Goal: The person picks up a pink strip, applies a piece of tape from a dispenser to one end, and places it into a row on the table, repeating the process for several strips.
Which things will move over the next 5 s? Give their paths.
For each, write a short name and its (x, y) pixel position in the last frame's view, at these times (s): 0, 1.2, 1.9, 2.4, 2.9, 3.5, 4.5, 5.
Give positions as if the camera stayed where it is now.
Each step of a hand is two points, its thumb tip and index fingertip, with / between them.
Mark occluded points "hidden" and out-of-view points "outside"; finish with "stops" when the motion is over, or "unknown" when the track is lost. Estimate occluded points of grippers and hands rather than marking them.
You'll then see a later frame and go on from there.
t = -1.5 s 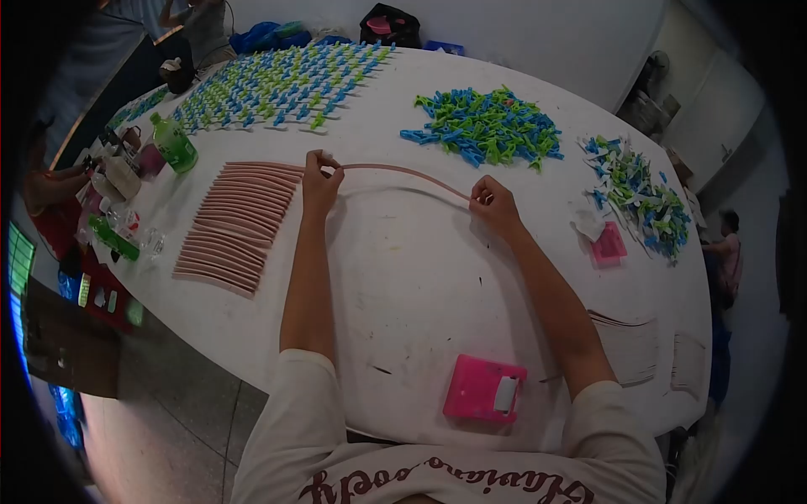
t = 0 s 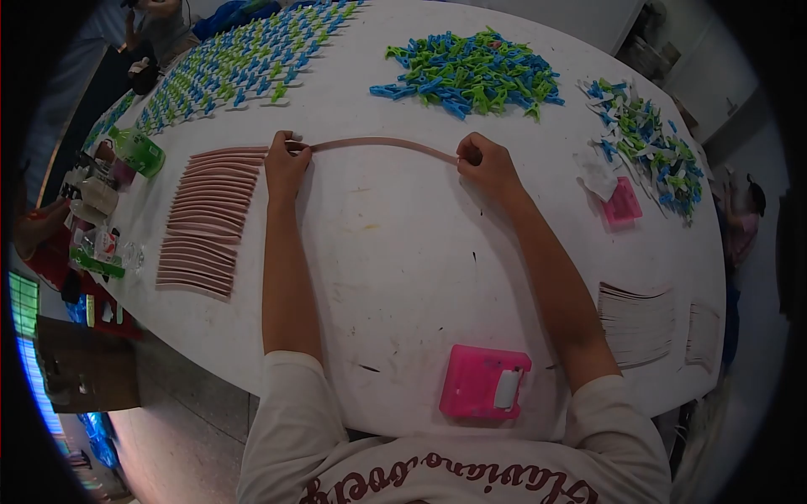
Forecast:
pink strip: hidden hidden hidden hidden hidden (632, 374) (523, 478) (448, 441)

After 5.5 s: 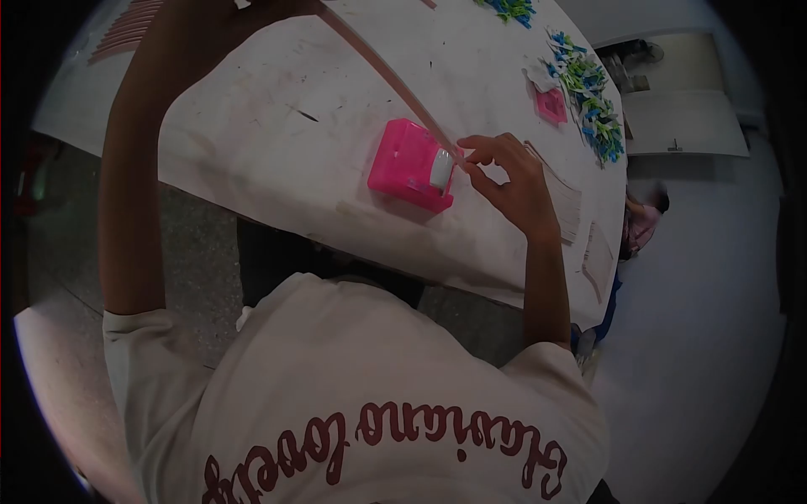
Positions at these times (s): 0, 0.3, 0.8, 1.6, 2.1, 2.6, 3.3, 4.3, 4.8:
pink strip: (393, 81) (394, 66) (389, 75) (428, 150) (514, 203) (589, 252) (575, 280) (579, 244) (602, 250)
left hand: (266, 47)/(276, 32) (266, 13)/(274, 2) (273, 22)/(280, 11) (345, 105)/(347, 94) (455, 164)/(458, 157) (535, 225)/(556, 223) (534, 251)/(547, 243) (522, 199)/(498, 165) (511, 184)/(473, 149)
right hand: (470, 168)/(462, 146) (453, 165)/(444, 129) (451, 166)/(438, 134) (497, 199)/(472, 175) (562, 243)/(547, 222) (624, 293)/(630, 287) (626, 303)/(635, 309) (615, 284)/(628, 286) (627, 284)/(639, 286)

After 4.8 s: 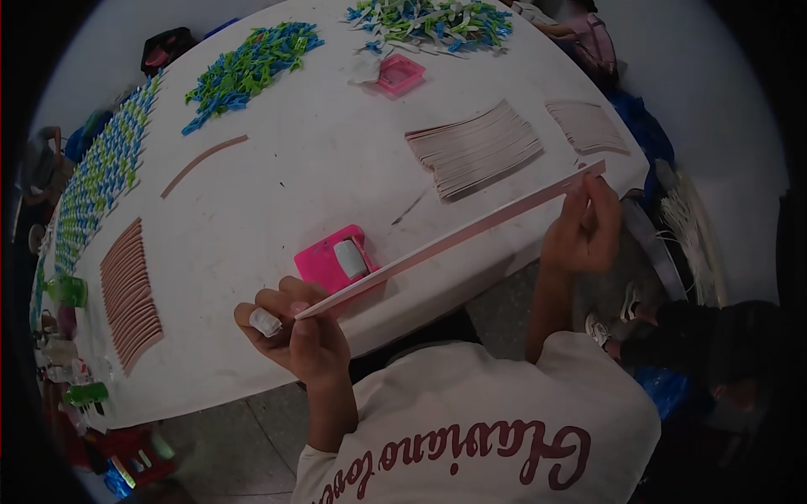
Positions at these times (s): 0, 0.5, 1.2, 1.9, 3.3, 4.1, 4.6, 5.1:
pink strip: (460, 234) (432, 238) (385, 222) (316, 241) (200, 174) (205, 175) (205, 173) (201, 170)
left hand: (299, 319)/(268, 319) (309, 329)/(265, 336) (251, 312)/(222, 316) (218, 312)/(191, 311) (163, 217)/(152, 212) stops
right hand: (574, 184)/(588, 172) (576, 179)/(588, 160) (532, 175)/(537, 169) (451, 178)/(453, 159) (257, 151)/(255, 141) (266, 147)/(266, 143) (263, 150)/(262, 148) (259, 151)/(259, 149)

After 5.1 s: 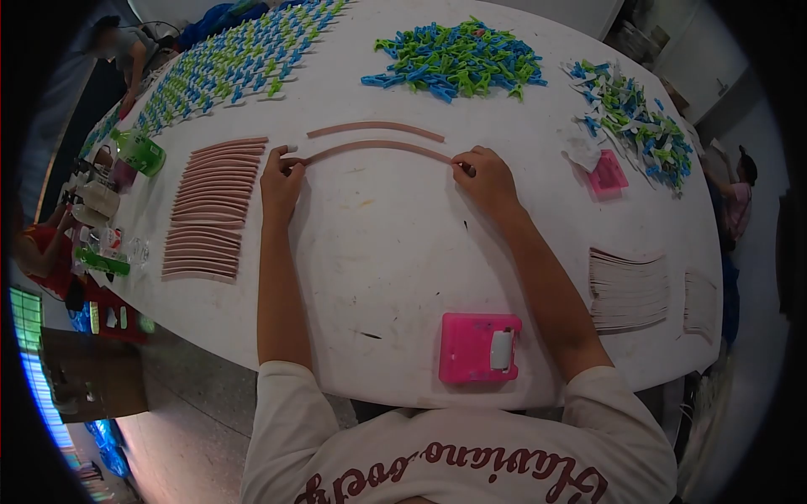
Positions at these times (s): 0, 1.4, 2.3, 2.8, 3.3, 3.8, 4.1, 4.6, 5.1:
pink strip: (380, 144) (377, 137) (376, 136) (407, 187) (498, 359) (530, 401) (537, 401) (534, 359) (563, 356)
left hand: (299, 164)/(290, 149) (300, 151)/(287, 137) (301, 150)/(286, 138) (269, 211)/(250, 197) (323, 364)/(298, 381) (371, 406)/(368, 426) (383, 400)/(383, 417) (406, 363)/(434, 360) (464, 356)/(480, 355)
right hand: (457, 170)/(456, 166) (452, 154)/(454, 150) (447, 155)/(452, 152) (545, 205)/(550, 204) (629, 371)/(634, 372) (662, 374)/(670, 362) (668, 373)/(675, 362) (610, 348)/(611, 344) (625, 349)/(626, 344)

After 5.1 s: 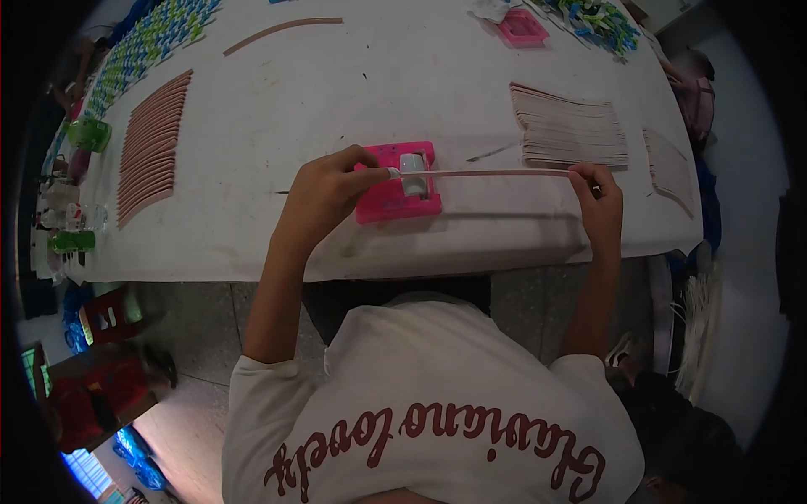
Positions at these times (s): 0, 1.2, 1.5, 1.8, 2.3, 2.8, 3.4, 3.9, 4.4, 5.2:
pink strip: (489, 173) (543, 176) (497, 152) (477, 136) (428, 145) (356, 125) (389, 141) (401, 171) (358, 93) (273, 33)
left hand: (368, 181)/(383, 174) (412, 209)/(398, 216) (331, 188)/(278, 189) (308, 174)/(275, 154) (275, 165)/(271, 161) (249, 162)/(248, 158) (242, 171)/(236, 171) (244, 177)/(228, 165) (239, 143)/(220, 114) (208, 72)/(199, 58)
right hand: (573, 173)/(574, 171) (671, 224)/(675, 214) (645, 204)/(650, 192) (626, 191)/(633, 181) (602, 176)/(613, 165) (572, 145)/(584, 135) (558, 150)/(572, 143) (552, 172)/(560, 156) (475, 91)/(482, 69) (333, 24)/(338, 16)

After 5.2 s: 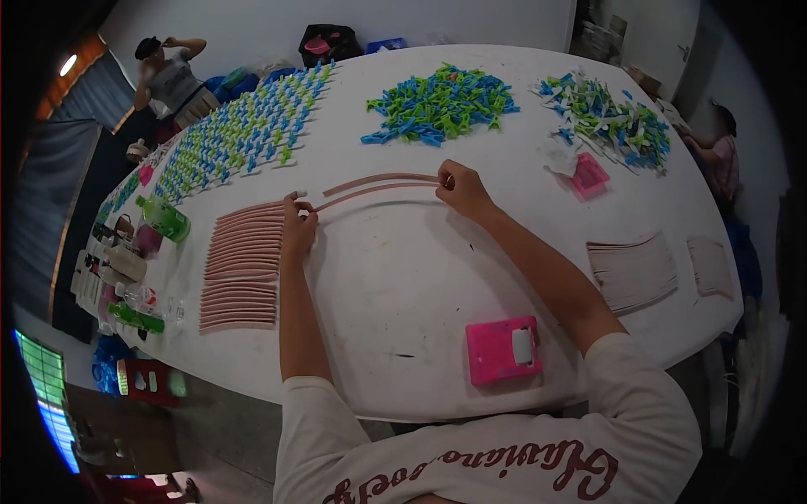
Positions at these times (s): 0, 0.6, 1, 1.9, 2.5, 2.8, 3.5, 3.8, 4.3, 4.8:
pink strip: (378, 186) (382, 184) (381, 183) (382, 182) (381, 183) (395, 184) stops
left hand: (313, 214)/(301, 194) (322, 207)/(309, 190) (322, 206)/(310, 190) (317, 205)/(305, 190) (318, 203)/(305, 189) (305, 206)/(290, 201) (351, 359)/(343, 349) (401, 360)/(391, 353) (393, 364)/(390, 363) (386, 368)/(384, 367)
right hand: (439, 189)/(444, 181) (437, 190)/(441, 185) (439, 190)/(442, 184) (440, 185)/(444, 181) (443, 181)/(448, 178) (451, 198)/(457, 192) (640, 311)/(646, 306) (636, 314)/(643, 311) (626, 317)/(638, 315) (628, 317)/(638, 318)

